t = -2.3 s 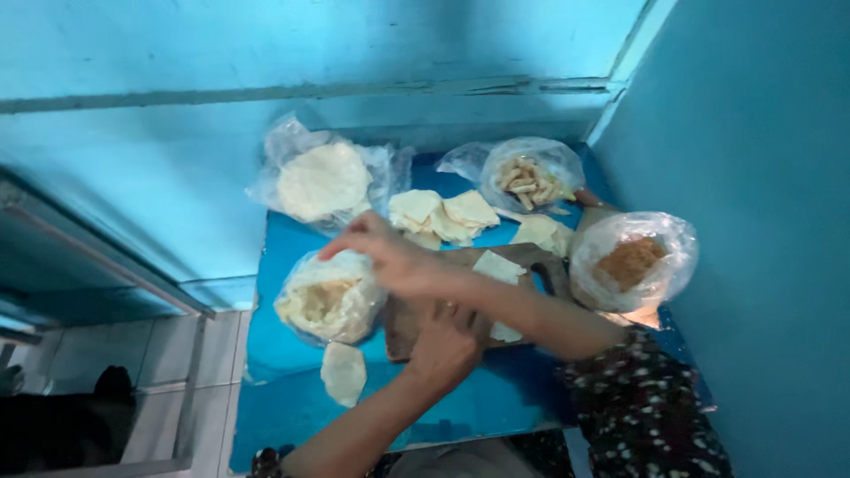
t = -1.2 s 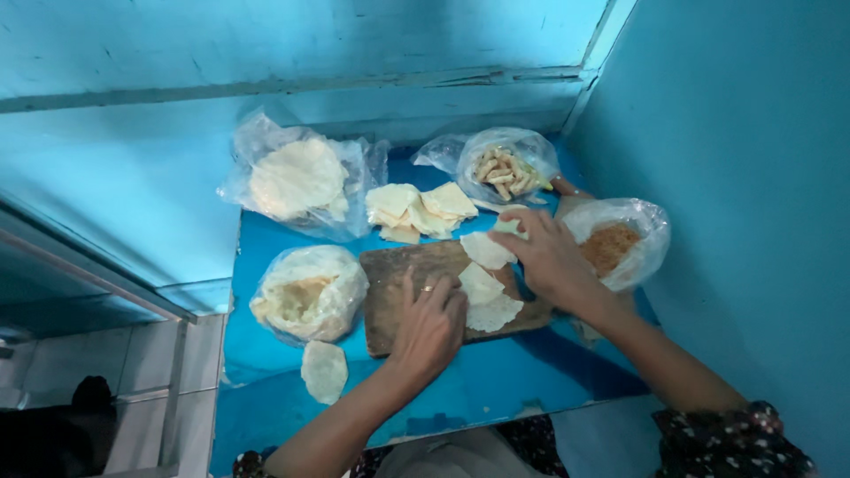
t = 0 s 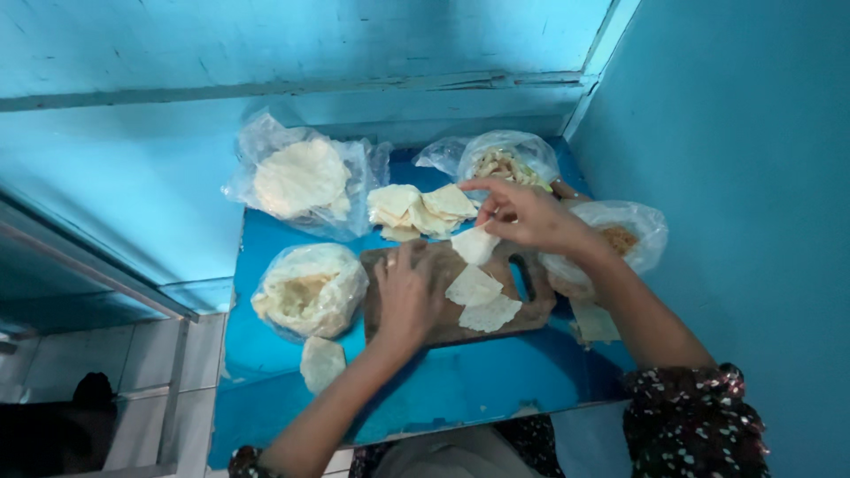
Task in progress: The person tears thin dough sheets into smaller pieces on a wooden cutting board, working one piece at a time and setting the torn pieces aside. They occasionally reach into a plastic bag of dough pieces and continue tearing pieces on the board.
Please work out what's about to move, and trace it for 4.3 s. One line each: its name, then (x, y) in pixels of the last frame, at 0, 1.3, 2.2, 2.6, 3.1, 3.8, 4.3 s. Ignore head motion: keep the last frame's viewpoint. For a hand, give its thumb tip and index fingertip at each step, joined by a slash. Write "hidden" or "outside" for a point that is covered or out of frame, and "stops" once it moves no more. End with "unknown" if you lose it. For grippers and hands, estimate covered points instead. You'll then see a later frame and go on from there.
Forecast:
left hand: (445, 277)/(435, 256) (463, 274)/(465, 257) (465, 273)/(461, 269) (461, 271)/(457, 264) (455, 301)/(453, 277) (458, 324)/(449, 310) (462, 326)/(454, 317)
right hand: (486, 228)/(461, 185) (457, 247)/(439, 223) (482, 261)/(476, 237) (484, 277)/(479, 251) (555, 243)/(560, 200) (570, 284)/(572, 250) (550, 267)/(567, 225)

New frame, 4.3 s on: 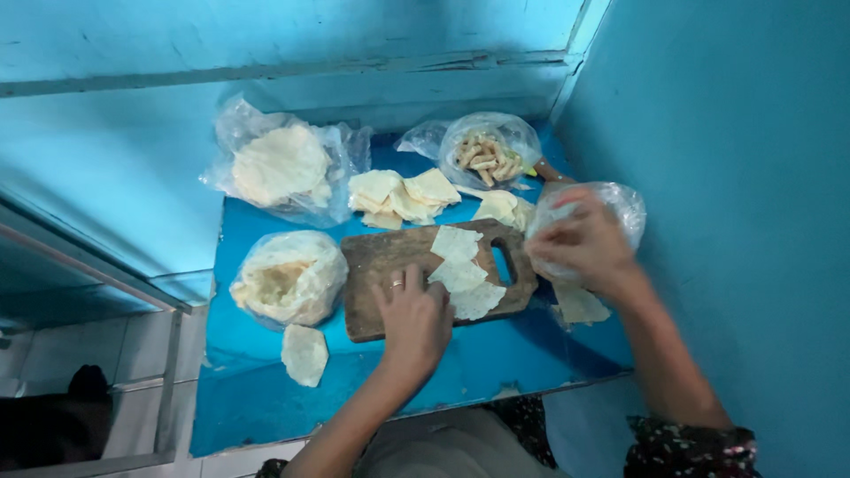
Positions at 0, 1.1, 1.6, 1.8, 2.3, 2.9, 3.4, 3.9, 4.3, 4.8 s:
left hand: (449, 311)/(441, 302) (445, 307)/(440, 301) (451, 306)/(447, 300) (460, 305)/(453, 292) (459, 310)/(459, 300) (463, 330)/(463, 313) (461, 323)/(461, 309) (462, 308)/(462, 302) (457, 310)/(458, 304) (459, 303)/(458, 299)
right hand: (536, 250)/(553, 207) (483, 292)/(478, 264) (498, 297)/(498, 267) (495, 294)/(498, 265) (491, 301)/(494, 268) (496, 329)/(489, 287) (484, 324)/(475, 294) (480, 305)/(476, 275) (481, 313)/(483, 292) (477, 295)/(479, 272)

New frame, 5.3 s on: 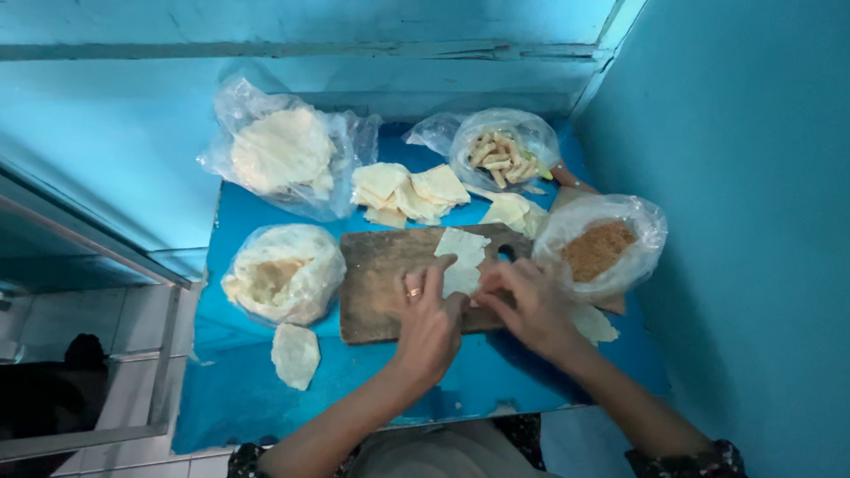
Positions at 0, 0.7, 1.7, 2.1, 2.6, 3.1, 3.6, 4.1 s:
thin dough wrapper piece: (470, 299) (472, 285) (493, 251) (488, 272) (497, 269) (484, 280) (467, 295) (480, 299)
left hand: (460, 310)/(459, 302) (461, 293)/(457, 290) (454, 297)/(456, 273) (457, 300)/(459, 291) (442, 312)/(443, 299) (452, 313)/(442, 300) (453, 300)/(452, 277) (472, 310)/(472, 296)
right hand: (482, 301)/(485, 279) (477, 275)/(476, 251) (501, 254)/(499, 213) (495, 280)/(485, 240) (507, 261)/(492, 232) (480, 289)/(479, 236) (476, 309)/(483, 244) (501, 305)/(519, 260)

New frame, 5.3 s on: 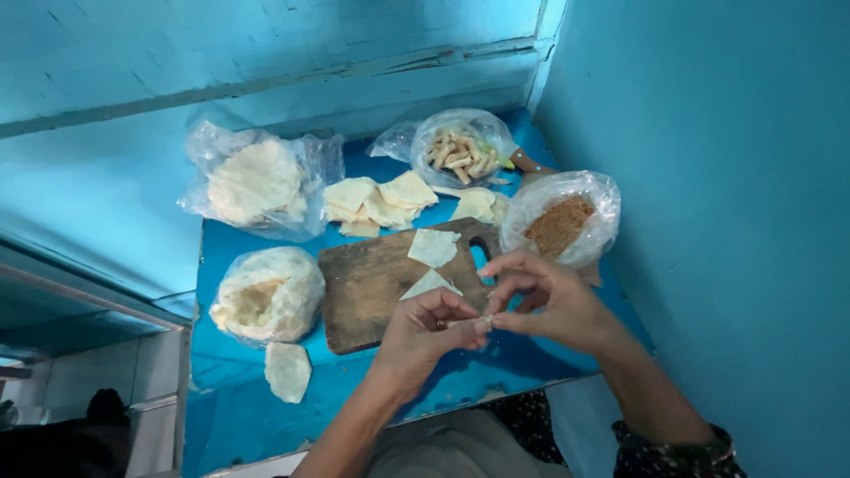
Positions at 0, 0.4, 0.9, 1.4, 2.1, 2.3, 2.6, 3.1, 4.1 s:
thin dough wrapper piece: (483, 324) (482, 320) (485, 323) (464, 299) hidden hidden hidden hidden hidden
left hand: (477, 328)/(474, 317) (471, 323)/(470, 318) (479, 325)/(474, 317) (455, 282)/(463, 293) (415, 271)/(413, 253) (415, 299)/(417, 285) (428, 295)/(421, 286) (423, 306)/(416, 294) (428, 308)/(418, 293)
right hand: (500, 324)/(489, 278) (499, 308)/(491, 262) (498, 317)/(491, 274) (497, 267)/(492, 230) (487, 123)/(481, 80) (517, 142)/(520, 104) (536, 214)/(526, 179) (535, 230)/(529, 205) (561, 262)/(551, 227)

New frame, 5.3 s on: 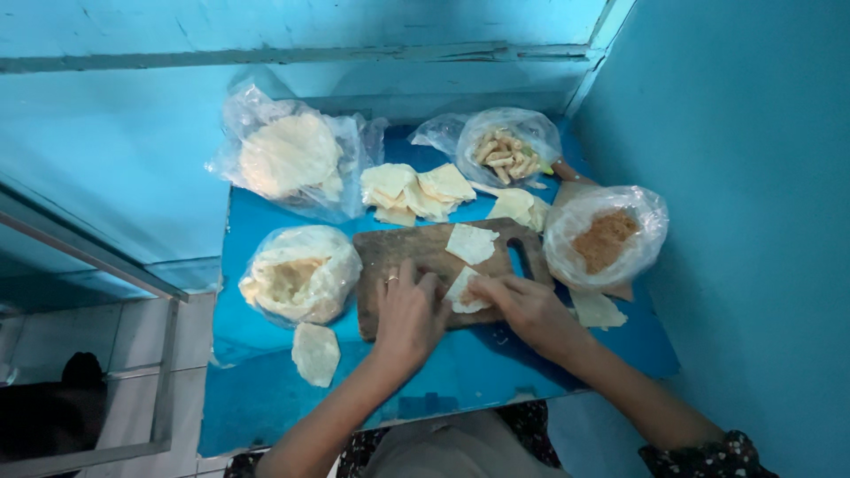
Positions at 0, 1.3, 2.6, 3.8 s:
left hand: (446, 306)/(439, 293) (455, 288)/(459, 282) (458, 302)/(460, 295) (463, 295)/(465, 281)
right hand: (495, 306)/(475, 280) (501, 286)/(505, 252) (474, 325)/(479, 290) (479, 290)/(482, 267)

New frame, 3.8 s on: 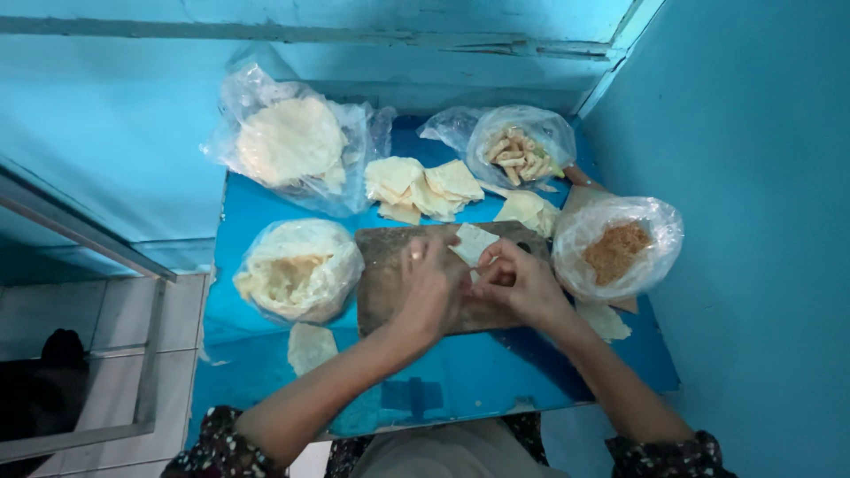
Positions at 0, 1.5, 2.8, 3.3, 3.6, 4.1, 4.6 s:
thin dough wrapper piece: (473, 243) (473, 243) (475, 247) (464, 266) (471, 271) (470, 285) (448, 287)
left hand: (462, 295)/(465, 281) (467, 290)/(465, 275) (444, 264)/(450, 249) (446, 275)/(436, 244) (449, 274)/(449, 258) (450, 277)/(456, 253) (424, 285)/(426, 264)
right hand: (479, 290)/(483, 266) (481, 285)/(482, 271) (535, 215)/(546, 180) (593, 197)/(600, 157) (608, 252)/(605, 219) (589, 277)/(587, 242) (598, 271)/(603, 239)

